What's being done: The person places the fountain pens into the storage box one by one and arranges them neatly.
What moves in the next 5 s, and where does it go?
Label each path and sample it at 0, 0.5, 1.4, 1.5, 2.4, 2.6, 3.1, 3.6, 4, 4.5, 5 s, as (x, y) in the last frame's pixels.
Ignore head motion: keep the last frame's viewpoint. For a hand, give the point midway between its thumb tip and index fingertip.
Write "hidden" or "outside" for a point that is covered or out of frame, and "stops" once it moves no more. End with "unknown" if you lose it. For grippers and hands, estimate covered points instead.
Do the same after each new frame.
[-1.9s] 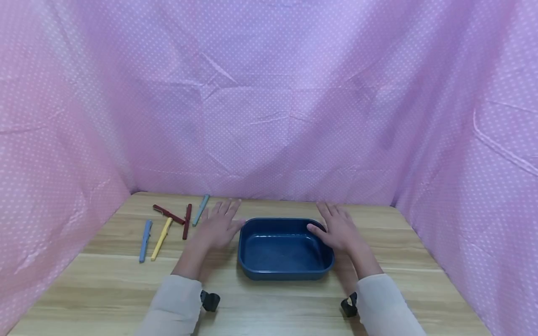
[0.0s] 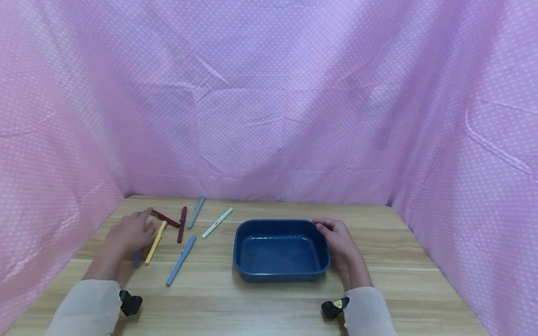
blue fountain pen: (140, 245) (140, 245) (137, 246) (136, 246) (133, 237) (134, 235) (137, 229) (146, 228) (158, 222) (179, 219) (193, 219)
left hand: (148, 219) (136, 228) (136, 238) (136, 238) (132, 232) (131, 229) (134, 223) (146, 222) (157, 218) (175, 214) (190, 213)

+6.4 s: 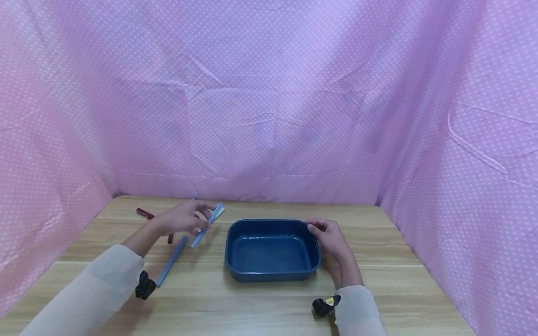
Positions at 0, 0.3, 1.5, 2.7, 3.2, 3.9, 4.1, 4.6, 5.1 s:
blue fountain pen: (207, 225) (216, 227) (245, 233) (271, 243) (279, 245) (288, 245) (290, 246) (293, 247) (298, 248)
left hand: (210, 218) (218, 220) (248, 225) (272, 236) (280, 239) (288, 240) (291, 241) (293, 242) (299, 244)

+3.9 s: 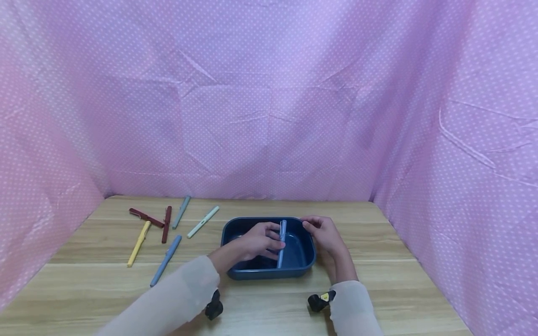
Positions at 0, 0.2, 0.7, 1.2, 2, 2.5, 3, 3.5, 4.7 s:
blue fountain pen: (282, 244) (283, 245) (287, 245) (292, 246) (295, 247) (295, 247) (294, 248) (289, 246) (289, 246)
left hand: (282, 238) (284, 239) (287, 241) (293, 243) (296, 246) (294, 245) (292, 246) (288, 242) (268, 218)

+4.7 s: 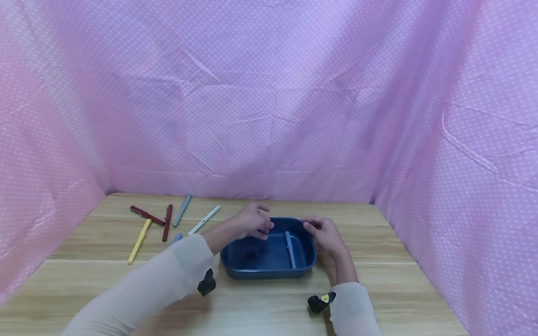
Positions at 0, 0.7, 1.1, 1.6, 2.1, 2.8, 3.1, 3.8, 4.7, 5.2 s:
pale green fountain pen: (204, 220) (204, 220) (204, 220) (204, 220) (204, 220) (204, 220) (205, 217) (205, 220) (207, 216) (213, 214)
left hand: (269, 220) (250, 206) (236, 203) (218, 204) (208, 207) (204, 208) (204, 212) (203, 221) (206, 216) (212, 214)

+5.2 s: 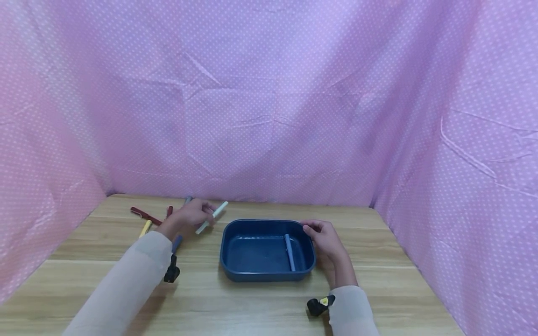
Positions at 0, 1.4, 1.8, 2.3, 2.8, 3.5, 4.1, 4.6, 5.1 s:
pale green fountain pen: (212, 217) (227, 215) (234, 217) (242, 218) (247, 220) (255, 230) (261, 240) (264, 247) (269, 250)
left hand: (211, 217) (227, 214) (234, 217) (242, 217) (247, 219) (254, 229) (262, 240) (264, 246) (268, 252)

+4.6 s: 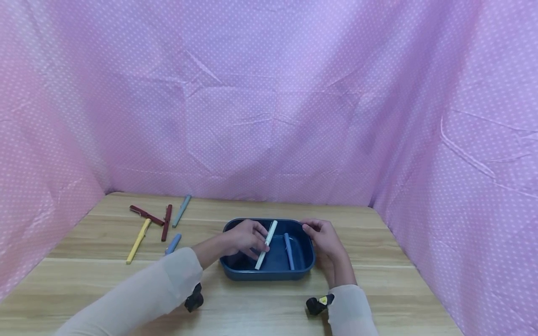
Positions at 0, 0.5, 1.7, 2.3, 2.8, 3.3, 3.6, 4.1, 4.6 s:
pale green fountain pen: (266, 245) (271, 248) (278, 252) (281, 251) stops
left hand: (266, 245) (269, 251) (277, 255) (281, 255) (282, 254) (281, 254) (279, 252) (272, 243) (267, 237)

